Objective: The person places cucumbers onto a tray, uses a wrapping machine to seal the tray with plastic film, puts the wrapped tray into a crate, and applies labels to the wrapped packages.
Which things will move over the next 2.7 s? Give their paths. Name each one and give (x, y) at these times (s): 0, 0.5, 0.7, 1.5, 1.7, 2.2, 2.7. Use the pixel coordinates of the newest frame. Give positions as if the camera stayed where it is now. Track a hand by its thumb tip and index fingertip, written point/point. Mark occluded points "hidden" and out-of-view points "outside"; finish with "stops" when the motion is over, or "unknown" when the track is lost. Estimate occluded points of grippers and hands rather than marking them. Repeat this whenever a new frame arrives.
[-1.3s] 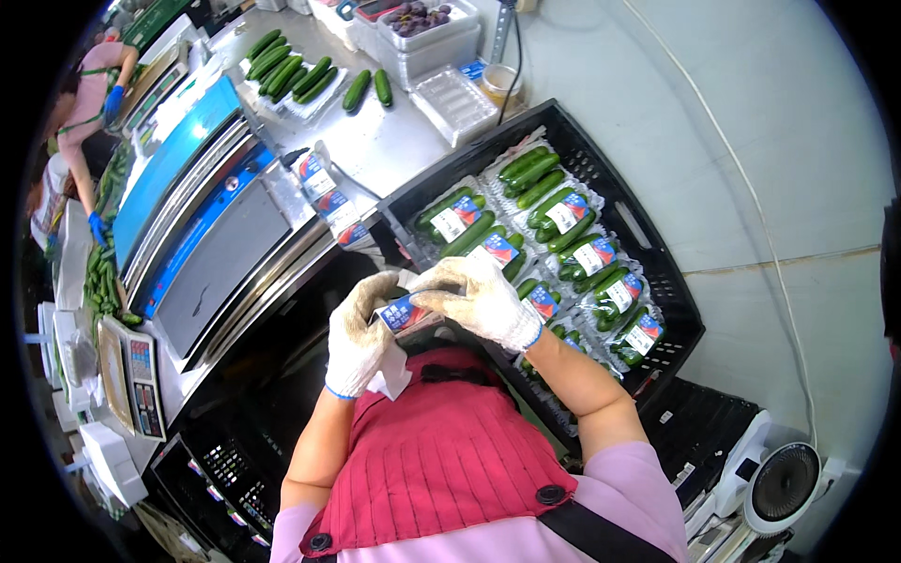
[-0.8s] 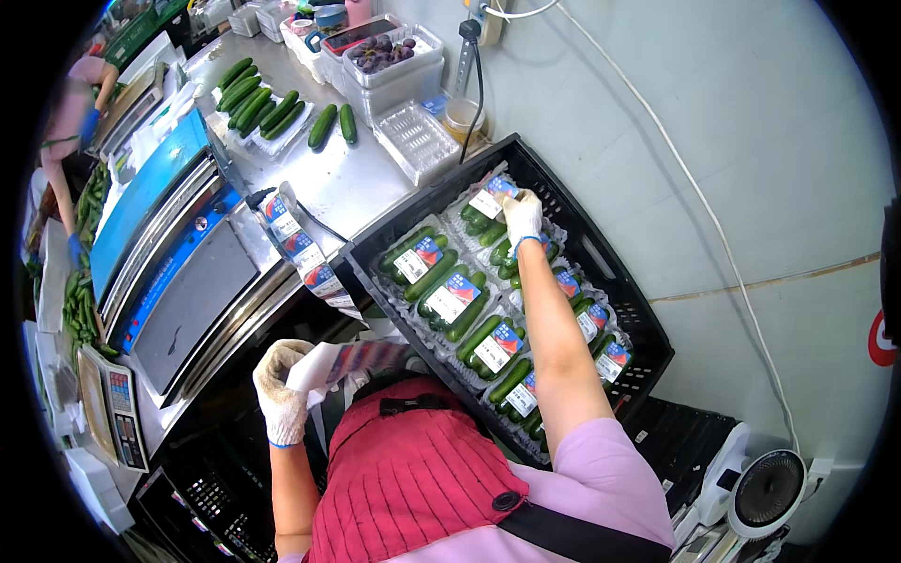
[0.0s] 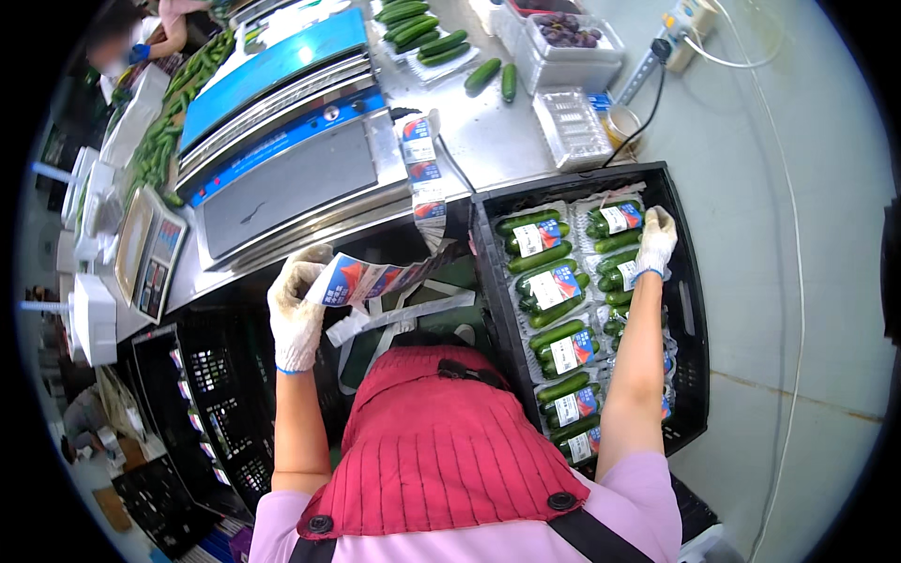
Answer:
long strip of printed labels: (369, 279) (340, 294) (309, 302) (235, 315) (240, 306) (237, 302) (246, 307)
left hand: (333, 278)/(327, 282) (333, 288)/(339, 269) (297, 289)/(300, 278) (227, 305)/(234, 307) (231, 297)/(239, 298) (228, 299)/(238, 301) (224, 316)/(203, 312)
right hand: (642, 205)/(643, 203) (346, 287)/(346, 263) (296, 288)/(299, 276) (224, 311)/(217, 293) (229, 303)/(221, 287) (239, 302)/(230, 276) (345, 327)/(344, 301)

